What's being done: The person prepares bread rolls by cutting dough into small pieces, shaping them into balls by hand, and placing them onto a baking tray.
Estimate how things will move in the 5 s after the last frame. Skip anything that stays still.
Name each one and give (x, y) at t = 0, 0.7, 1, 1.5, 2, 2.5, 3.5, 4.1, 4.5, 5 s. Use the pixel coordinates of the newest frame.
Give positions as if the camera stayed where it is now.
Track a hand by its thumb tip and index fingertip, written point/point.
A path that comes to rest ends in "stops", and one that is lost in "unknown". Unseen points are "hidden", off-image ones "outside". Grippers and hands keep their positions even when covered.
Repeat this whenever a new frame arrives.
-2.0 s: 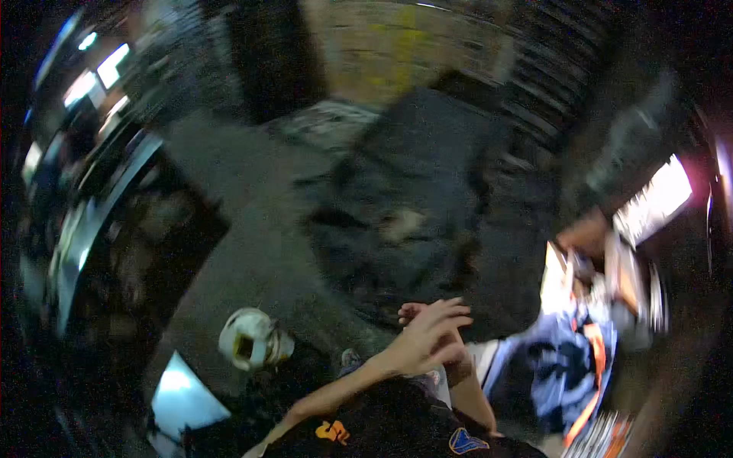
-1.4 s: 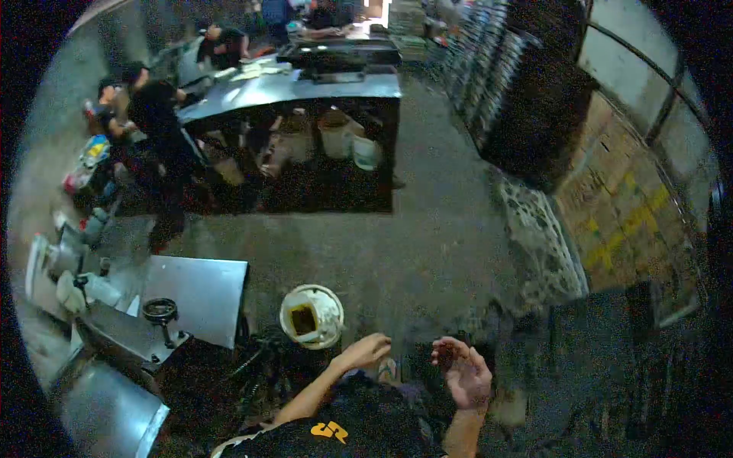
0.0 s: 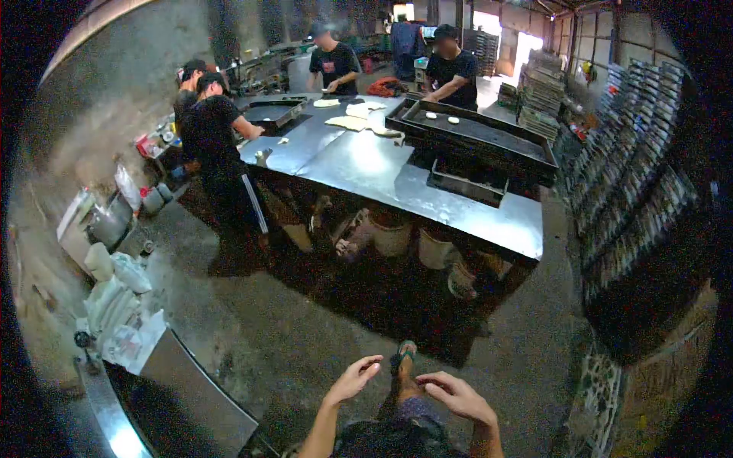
curved slab of scored dough: (387, 132) (387, 132) (387, 132) (387, 132) (387, 132) (391, 135) (362, 146) (382, 161) stops
small pale dough piece: hidden hidden hidden hidden hidden hidden hidden hidden (405, 163) (419, 187)
left hand: (378, 367)/(380, 358) (354, 227)/(355, 228) (348, 176)/(350, 177) (354, 126)/(355, 128) (368, 116)/(367, 115) (381, 116)/(374, 117) (353, 119)/(356, 124) (368, 139)/(365, 138) (393, 166)/(392, 168) (396, 173)/(394, 174)
right hand: (427, 387)/(420, 379) (405, 210)/(400, 213) (391, 186)/(388, 192) (364, 139)/(365, 142) (393, 129)/(406, 132) (403, 123)/(409, 129) (375, 138)/(370, 142) (407, 144)/(411, 144) (406, 165)/(412, 165) (424, 187)/(429, 185)

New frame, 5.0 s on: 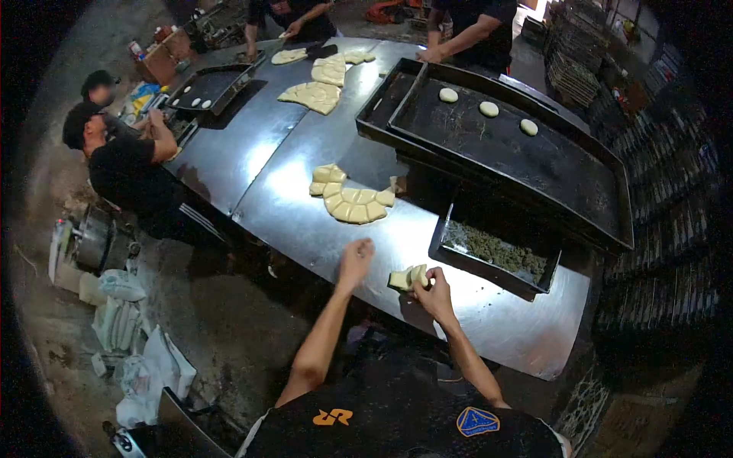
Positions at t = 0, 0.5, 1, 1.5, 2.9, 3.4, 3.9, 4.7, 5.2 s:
small pale dough piece: (408, 278) (381, 255) (384, 250) (404, 228) (413, 209) (432, 241) (445, 266) (424, 234) (465, 233)
left hand: (370, 246)/(368, 241) (321, 165)/(316, 178) (318, 157)/(319, 152) (387, 261)/(391, 251) (405, 221)/(404, 211) (418, 237)/(424, 238) (441, 267)/(442, 257) (420, 228)/(424, 229) (459, 218)/(465, 228)
right hand: (415, 279)/(426, 275) (388, 246)/(395, 239) (390, 238)/(398, 229) (408, 220)/(416, 206) (415, 222)/(416, 219) (446, 252)/(442, 233) (447, 267)/(448, 264) (494, 242)/(492, 239) (495, 233)/(495, 229)

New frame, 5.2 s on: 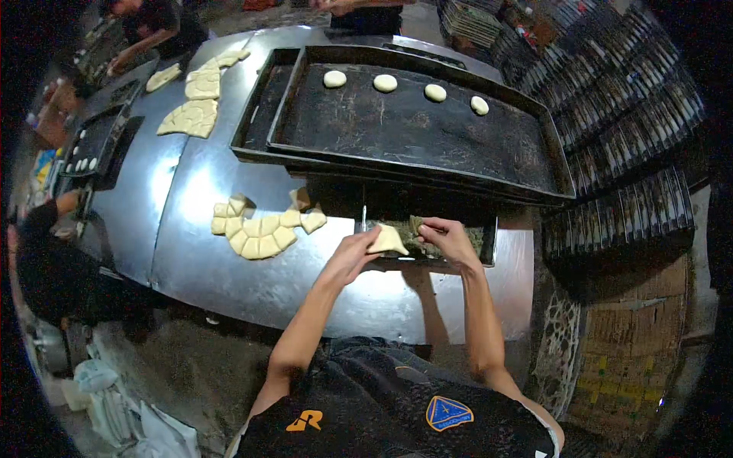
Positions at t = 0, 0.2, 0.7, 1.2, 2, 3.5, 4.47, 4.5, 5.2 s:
small pale dough piece: (387, 240) (398, 235) (399, 235) (365, 241) (322, 270) (342, 266) (309, 140) stops
small pale dough piece: (313, 221) (313, 221) (313, 221) (313, 221) (313, 221) (319, 223) (342, 284) (343, 287) (371, 237)
left hand: (376, 228)/(385, 233) (396, 229)/(403, 234) (399, 234)/(400, 231) (364, 241)/(377, 239) (300, 271)/(313, 263) (321, 225)/(316, 216) (340, 283)/(340, 271) (339, 284)/(339, 274) (365, 231)/(373, 235)
right hand: (421, 231)/(419, 223) (409, 239)/(404, 230) (415, 247)/(414, 224) (378, 259)/(374, 237) (315, 288)/(312, 276) (339, 275)/(342, 260) (350, 281)/(351, 273) (352, 282)/(352, 274) (403, 233)/(405, 221)

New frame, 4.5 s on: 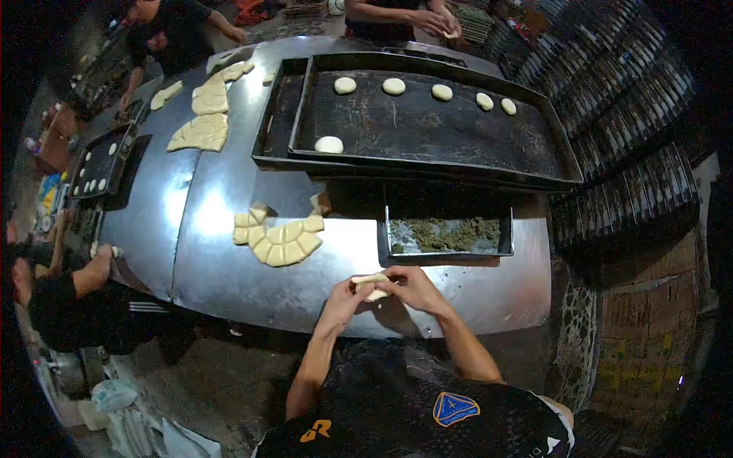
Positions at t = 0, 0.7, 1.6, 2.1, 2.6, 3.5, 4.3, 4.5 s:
small pale dough piece: (372, 285) (395, 235) (390, 253) (358, 259) (354, 282) (372, 223) (386, 144) (386, 144)
small pale dough piece: (313, 223) (313, 223) (313, 223) (313, 223) (313, 223) (295, 216) (381, 286) (364, 285)
left hand: (369, 282)/(368, 273) (391, 228)/(397, 233) (386, 256)/(385, 237) (348, 263)/(352, 255) (300, 282)/(301, 274) (323, 206)/(316, 206) (377, 284)/(374, 274) (364, 284)/(368, 280)
right hand: (383, 279)/(381, 272) (427, 228)/(428, 217) (402, 258)/(398, 241) (365, 270)/(363, 257) (356, 279)/(356, 273) (375, 232)/(372, 217) (384, 281)/(383, 274) (414, 248)/(415, 241)

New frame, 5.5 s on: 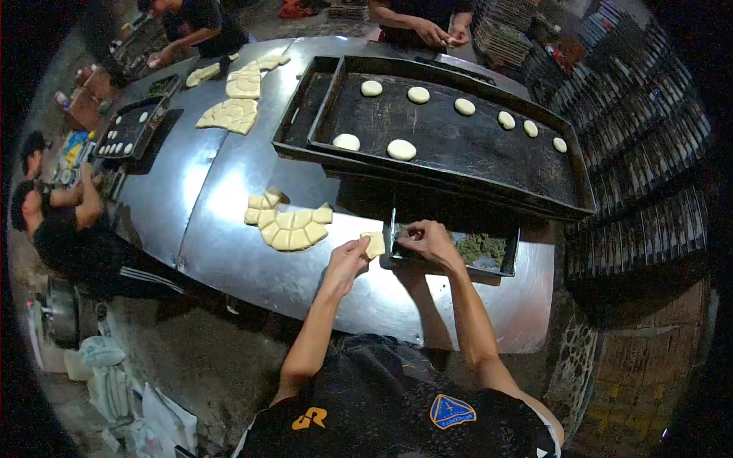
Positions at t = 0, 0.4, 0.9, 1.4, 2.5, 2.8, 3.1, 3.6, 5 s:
small pale dough piece: (373, 244) (402, 236) (414, 240) (374, 245) (343, 243) (357, 273) (402, 224) (448, 158) (448, 158)
small pale dough piece: (323, 214) (323, 214) (323, 214) (323, 214) (323, 214) (325, 215) (326, 217) (341, 243) (399, 240)
left hand: (367, 238)/(373, 242) (398, 229)/(405, 232) (413, 245)/(416, 229) (366, 239)/(378, 234) (278, 257)/(282, 251) (323, 215)/(320, 202) (331, 220)/(327, 213) (338, 240)/(337, 229) (392, 234)/(401, 231)
right hand: (400, 244)/(407, 235) (414, 249)/(420, 221) (422, 241)/(422, 229) (385, 243)/(382, 234) (323, 247)/(333, 237) (356, 262)/(361, 260) (399, 233)/(406, 222) (411, 203)/(409, 201) (399, 261)/(408, 234)

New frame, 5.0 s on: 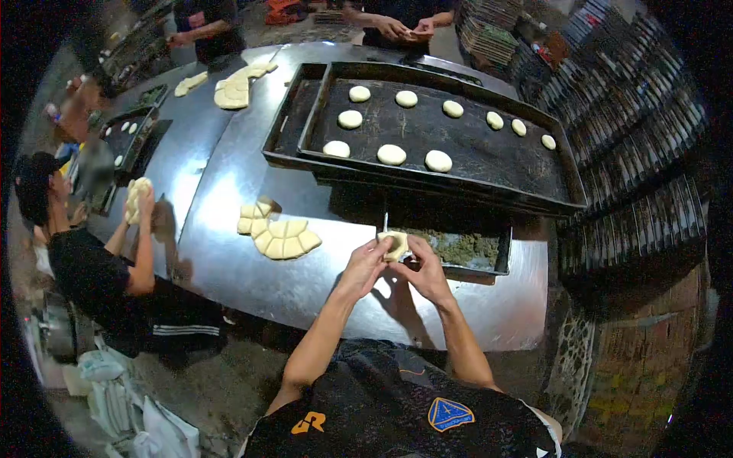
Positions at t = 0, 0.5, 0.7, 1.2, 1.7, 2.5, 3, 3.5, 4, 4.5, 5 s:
small pale dough piece: (393, 245) (373, 253) (354, 255) (332, 263) (343, 277) (398, 247) (481, 168) stops
small pale dough piece: (309, 239) (309, 239) (309, 239) (309, 239) (309, 239) (310, 246) (359, 257) (369, 278) (359, 257) (405, 249) (379, 259)
left hand: (385, 239)/(394, 236) (368, 260)/(366, 239) (347, 261)/(356, 244) (321, 256)/(330, 250) (281, 276)/(280, 264) (307, 244)/(308, 231) (363, 261)/(358, 238) (371, 279)/(369, 274) (353, 254)/(358, 254) (398, 242)/(404, 243) (378, 267)/(376, 246)
right hand: (394, 265)/(401, 238) (381, 255)/(378, 242) (360, 267)/(356, 250) (340, 265)/(338, 252) (341, 270)/(345, 255) (402, 255)/(403, 237) (471, 184)/(469, 182) (411, 231)/(416, 226) (416, 219)/(423, 219) (414, 266)/(413, 242) (387, 263)/(384, 248)

